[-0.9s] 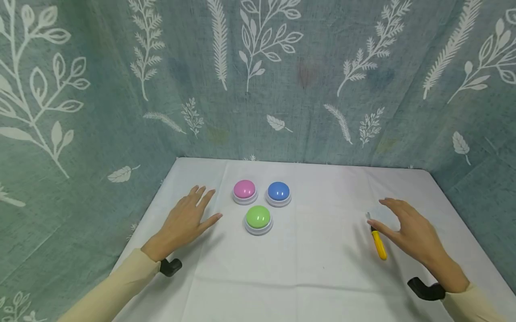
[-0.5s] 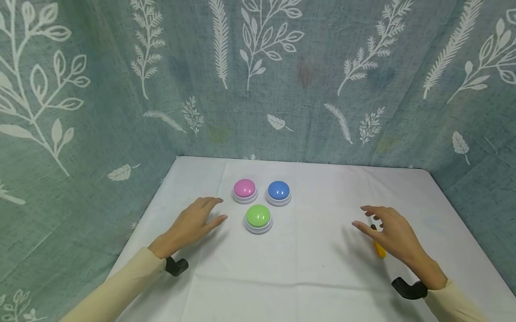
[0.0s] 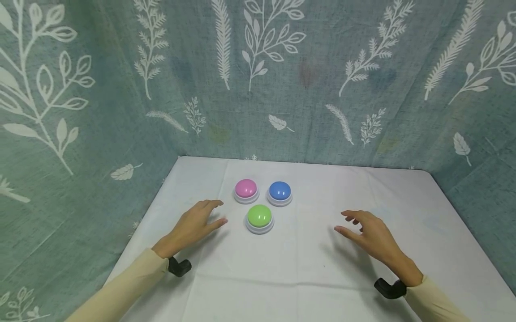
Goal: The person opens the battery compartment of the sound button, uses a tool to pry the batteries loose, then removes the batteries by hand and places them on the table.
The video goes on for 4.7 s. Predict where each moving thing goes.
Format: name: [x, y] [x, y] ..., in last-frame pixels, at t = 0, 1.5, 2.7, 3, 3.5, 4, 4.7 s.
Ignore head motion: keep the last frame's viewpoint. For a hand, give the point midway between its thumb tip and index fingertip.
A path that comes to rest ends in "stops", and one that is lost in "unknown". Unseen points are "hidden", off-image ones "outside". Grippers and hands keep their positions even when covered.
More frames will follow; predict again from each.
green sound button: [260, 218] [260, 218] [259, 218] [259, 218] [261, 217] [268, 215] [280, 217]
left hand: [215, 212] [236, 217] [246, 216] [246, 215] [247, 215] [255, 212] [265, 213]
right hand: [327, 221] [270, 225] [258, 219] [258, 219] [259, 218] [266, 214] [282, 217]

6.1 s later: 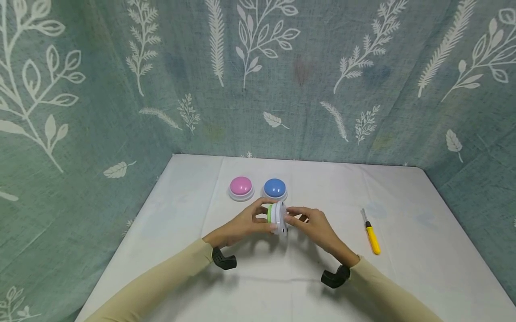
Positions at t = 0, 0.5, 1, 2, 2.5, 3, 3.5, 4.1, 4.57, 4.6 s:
green sound button: [277, 217] [276, 211] [279, 213] [282, 217] [280, 220] [279, 224] [281, 229] [283, 233] stops
white battery cover: hidden hidden hidden [283, 222] [280, 225] [279, 229] [281, 234] stops
left hand: [267, 214] [265, 210] [268, 213] [269, 215] [267, 218] [268, 223] [271, 228] stops
right hand: [275, 214] [274, 216] [276, 216] [278, 216] [275, 219] [273, 227] [274, 238] stops

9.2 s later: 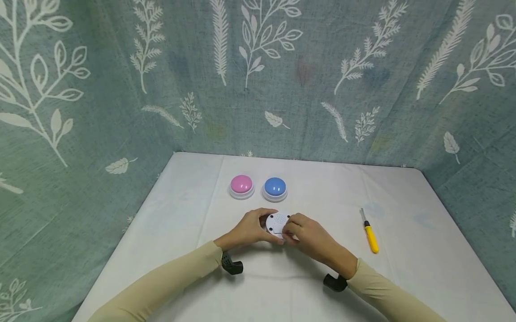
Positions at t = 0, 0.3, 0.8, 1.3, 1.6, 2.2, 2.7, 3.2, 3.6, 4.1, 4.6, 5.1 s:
white battery cover: [279, 231] [280, 231] [279, 229] [278, 229] [278, 229] [279, 226] [298, 223] [323, 216] [333, 216] stops
right hand: [276, 235] [275, 236] [274, 235] [274, 234] [273, 236] [274, 231] [284, 223] [309, 217] [320, 218] [324, 219] stops

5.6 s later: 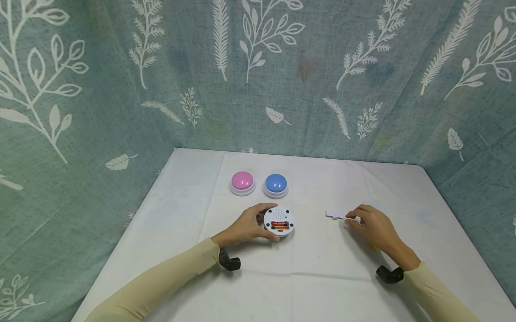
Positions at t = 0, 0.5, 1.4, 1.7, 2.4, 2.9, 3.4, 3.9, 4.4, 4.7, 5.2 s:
yellow-handled screwdriver: [370, 229] [370, 229] [373, 228] [374, 227] [376, 224] [372, 220] [359, 218] [347, 216] [333, 213] [326, 212] [318, 216]
right hand: [337, 221] [351, 228] [362, 232] [365, 233] [370, 228] [365, 222] [354, 220] [343, 218] [329, 215] [323, 215] [316, 217]

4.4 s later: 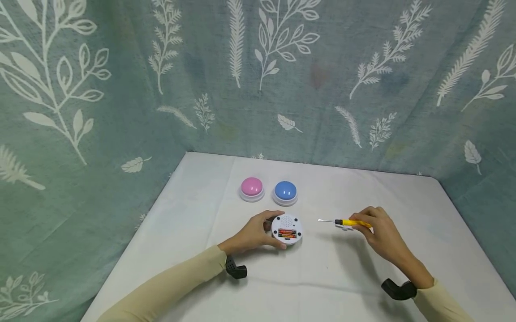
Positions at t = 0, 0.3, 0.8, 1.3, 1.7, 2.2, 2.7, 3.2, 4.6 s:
yellow-handled screwdriver: [346, 223] [339, 222] [332, 225] [325, 226] [320, 228] [317, 225] [314, 225] [320, 226] [323, 231]
right hand: [341, 224] [334, 224] [327, 226] [321, 226] [315, 228] [311, 224] [307, 225] [313, 226] [316, 232]

